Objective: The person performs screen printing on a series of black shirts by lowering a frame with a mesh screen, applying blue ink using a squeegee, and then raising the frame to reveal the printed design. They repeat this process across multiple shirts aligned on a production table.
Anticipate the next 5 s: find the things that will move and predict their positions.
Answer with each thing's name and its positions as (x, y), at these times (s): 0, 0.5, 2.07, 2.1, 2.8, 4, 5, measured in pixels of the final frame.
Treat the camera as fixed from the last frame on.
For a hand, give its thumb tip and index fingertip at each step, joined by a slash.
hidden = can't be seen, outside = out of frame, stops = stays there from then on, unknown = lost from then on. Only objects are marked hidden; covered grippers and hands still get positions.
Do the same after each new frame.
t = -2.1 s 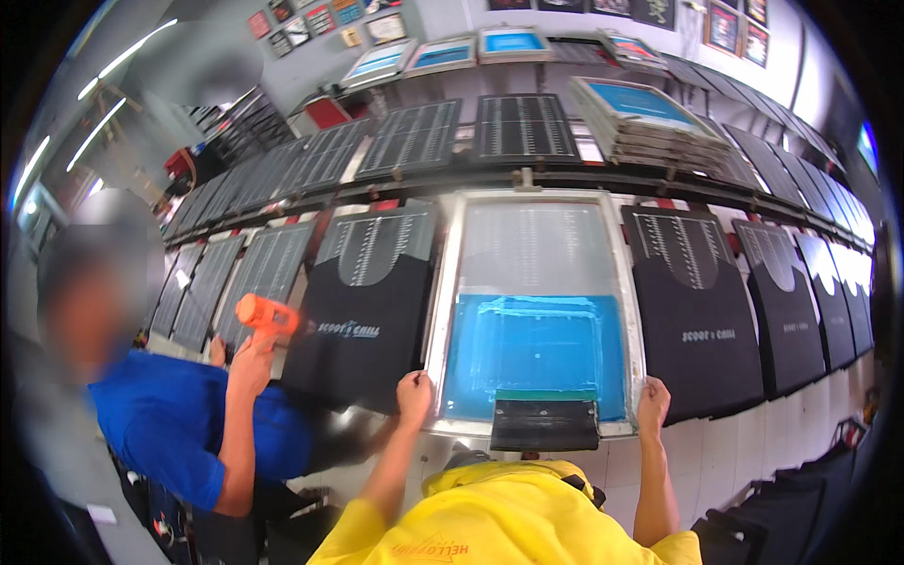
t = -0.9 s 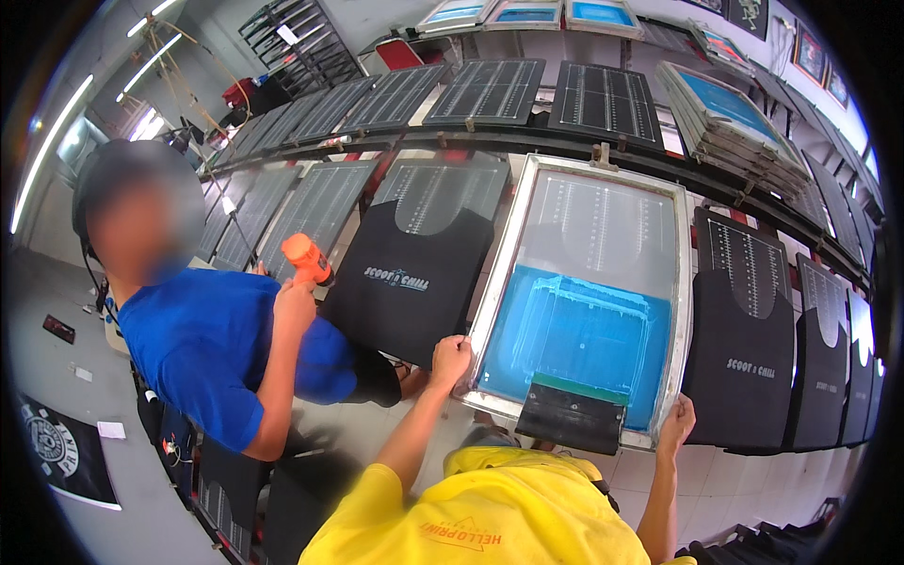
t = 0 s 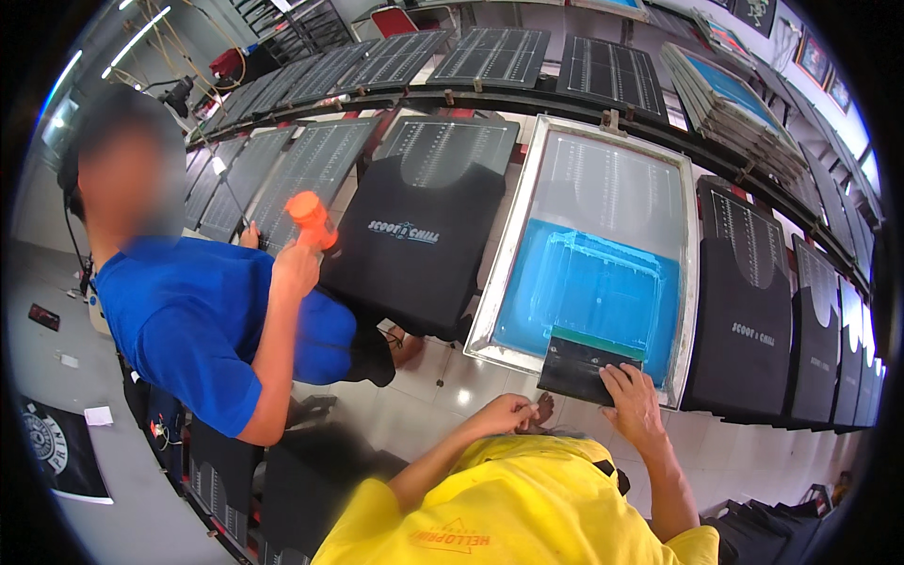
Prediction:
black squeegee with green blade: (588, 370) (594, 339) (600, 340) (599, 347) (595, 367) (595, 365) (611, 293)
left hand: (536, 408)/(533, 419) (570, 387)/(570, 407) (560, 395)/(548, 418) (559, 396)/(547, 419) (515, 383)/(515, 394) (538, 386)/(550, 358) (563, 290)/(581, 272)
right hand: (606, 410)/(607, 372) (615, 362)/(622, 343) (614, 367)/(621, 341) (610, 376)/(618, 348) (669, 369)/(683, 352) (623, 411)/(634, 371) (650, 315)/(648, 295)

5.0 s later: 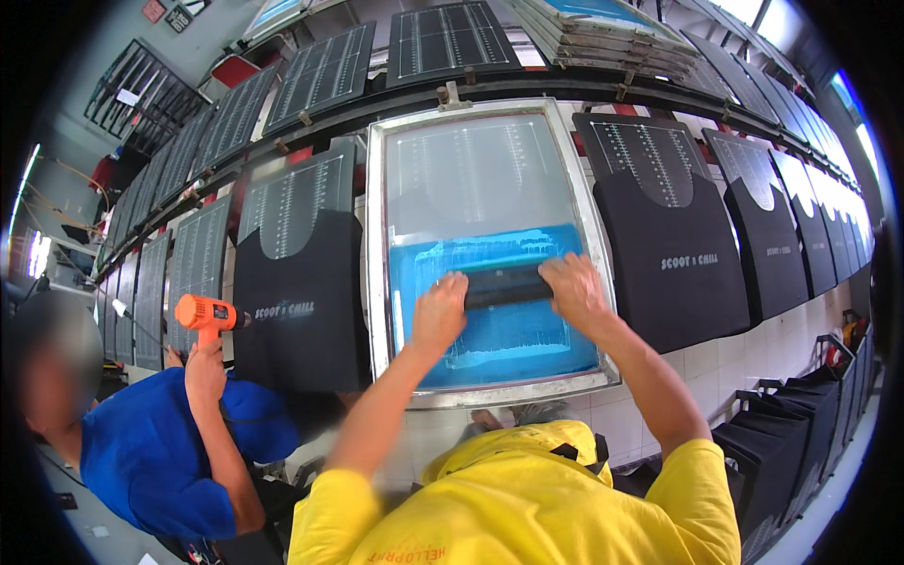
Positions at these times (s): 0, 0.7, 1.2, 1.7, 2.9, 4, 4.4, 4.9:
black squeegee with green blade: (506, 287) (482, 347) (487, 291) (505, 318) (477, 266) (483, 269) (500, 302) (519, 249)
left hand: (452, 307)/(463, 281) (427, 364)/(441, 340) (427, 307)/(440, 286) (454, 338)/(463, 315) (420, 283)/(432, 259) (435, 288)/(445, 265) (496, 420)/(499, 423) (499, 399)/(503, 424)
right hand: (558, 293)/(546, 275) (531, 352)/(524, 339) (540, 293)/(534, 288) (558, 320)/(548, 304) (528, 267)/(522, 262) (523, 271)/(519, 259) (543, 303)/(531, 289) (551, 258)/(546, 242)

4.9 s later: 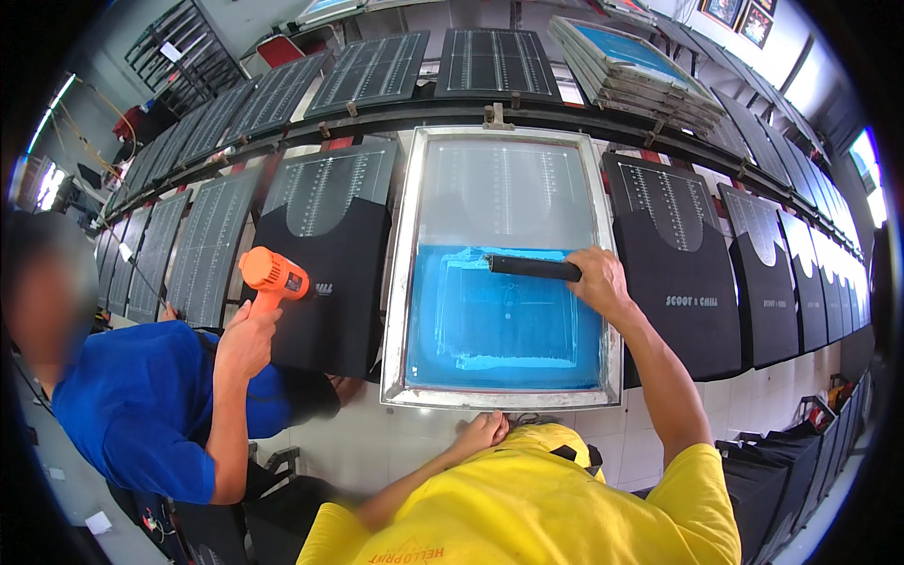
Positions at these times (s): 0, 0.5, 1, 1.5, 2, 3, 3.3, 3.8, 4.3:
black squeegee with green blade: (542, 268) (529, 267) (516, 336) (517, 382) (517, 382) (517, 382) (518, 371) (517, 368) (517, 305)
left hand: (500, 409)/(499, 434) (501, 411)/(495, 435) (502, 410)/(496, 434) (506, 418)/(497, 432) (379, 355)/(379, 350) (436, 392)/(430, 370) (463, 396)/(480, 363) (468, 377)/(481, 356) (461, 313)/(475, 290)
right hand: (571, 280)/(569, 265) (561, 282)/(560, 266) (547, 360)/(546, 332) (530, 423)/(543, 381) (617, 356)/(623, 341) (566, 413)/(570, 374) (566, 400)/(560, 364) (570, 378)/(564, 361) (568, 324)/(562, 301)

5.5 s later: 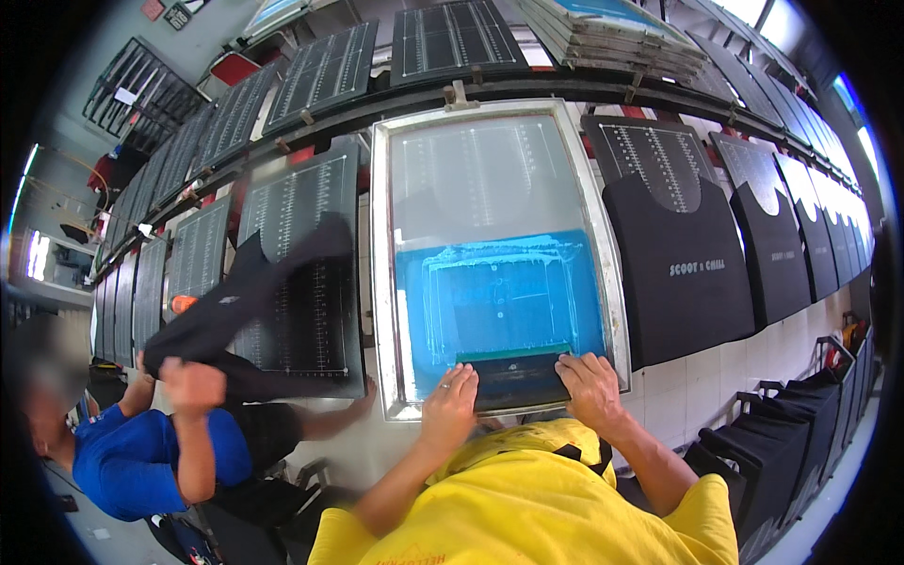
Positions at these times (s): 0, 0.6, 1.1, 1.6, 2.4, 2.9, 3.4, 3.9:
aluminium screen printing frame with blue mesh: (492, 247) (492, 247) (492, 247) (492, 247) (491, 242) (489, 243) (493, 242) (620, 244)
black squeegee with green blade: (516, 383) (503, 271) (509, 378) (511, 385) stops
left hand: (462, 393)/(473, 370) (443, 293)/(455, 276) (464, 404)/(470, 380) (484, 429)/(469, 386) (374, 357)/(373, 364) (369, 355)/(372, 362) (365, 357)/(369, 360) (496, 376)/(494, 374)
right hand: (572, 385)/(561, 364) (558, 272)/(555, 267) (557, 398)/(556, 370) (553, 411)/(560, 374) (619, 333)/(617, 325) (617, 329)/(614, 322) (625, 325)/(616, 326) (716, 323)/(707, 321)

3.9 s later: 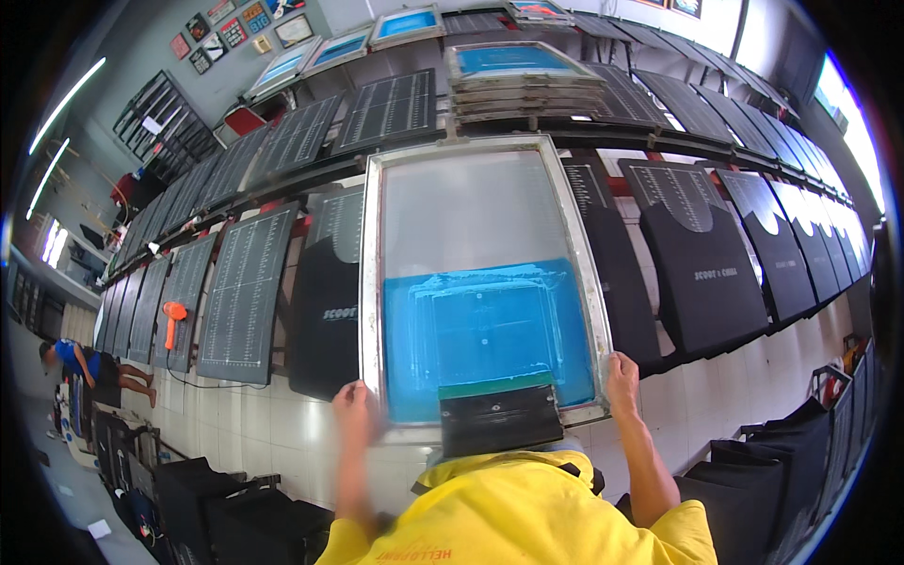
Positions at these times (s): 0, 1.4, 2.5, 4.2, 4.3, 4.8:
aluminium screen printing frame with blue mesh: (477, 275) (565, 270) (563, 269) (560, 264) (562, 266) (567, 267)
black squeegee with green blade: (500, 417) (500, 417) (500, 417) (500, 417) (500, 417) (595, 371)
left hand: (359, 384)/(364, 385) (468, 363)/(466, 368) (462, 364)/(462, 371) (515, 389)/(512, 402) (552, 427)/(544, 442) (585, 415)/(585, 420)
right hand: (615, 355)/(609, 355) (677, 337)/(671, 340) (677, 336)/(671, 340) (682, 325)/(682, 312) (662, 341)/(664, 323) (627, 389)/(620, 363)

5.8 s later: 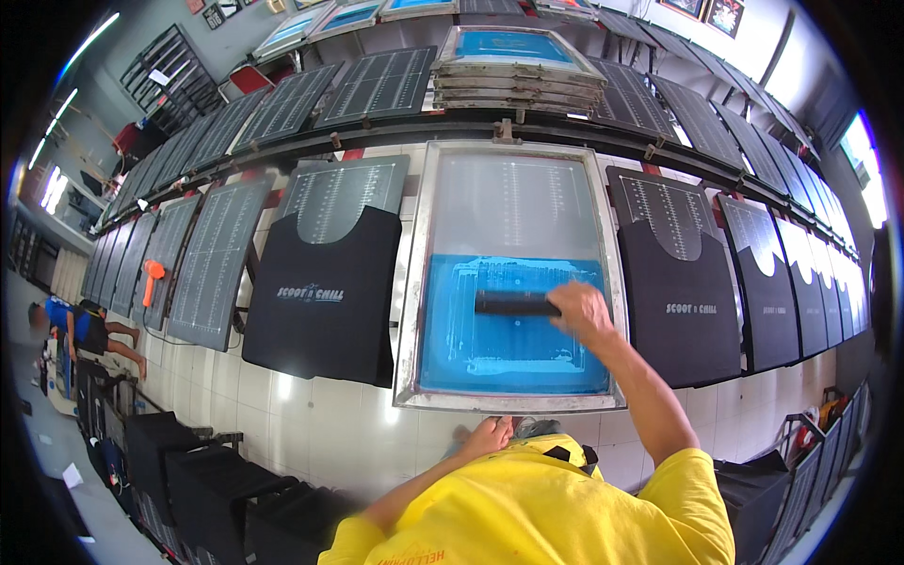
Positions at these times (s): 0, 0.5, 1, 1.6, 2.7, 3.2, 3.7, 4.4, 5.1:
black squeegee with green blade: (523, 304) (509, 280) (521, 355) (521, 391) (523, 391) (523, 391) (523, 391) (532, 376) (531, 298)
left hand: (508, 414)/(506, 436) (510, 412)/(506, 437) (511, 415)/(505, 437) (511, 415)/(512, 432) (418, 387)/(424, 390) (392, 360)/(388, 354) (406, 366)/(398, 353) (480, 389)/(495, 364) (478, 303)/(491, 286)
right hand: (555, 321)/(553, 301) (536, 296)/(539, 280) (551, 370)/(551, 352) (556, 401)/(549, 388) (622, 366)/(631, 349) (624, 361)/(621, 353) (619, 368)/(628, 352) (572, 392)/(572, 368) (577, 306)/(572, 297)

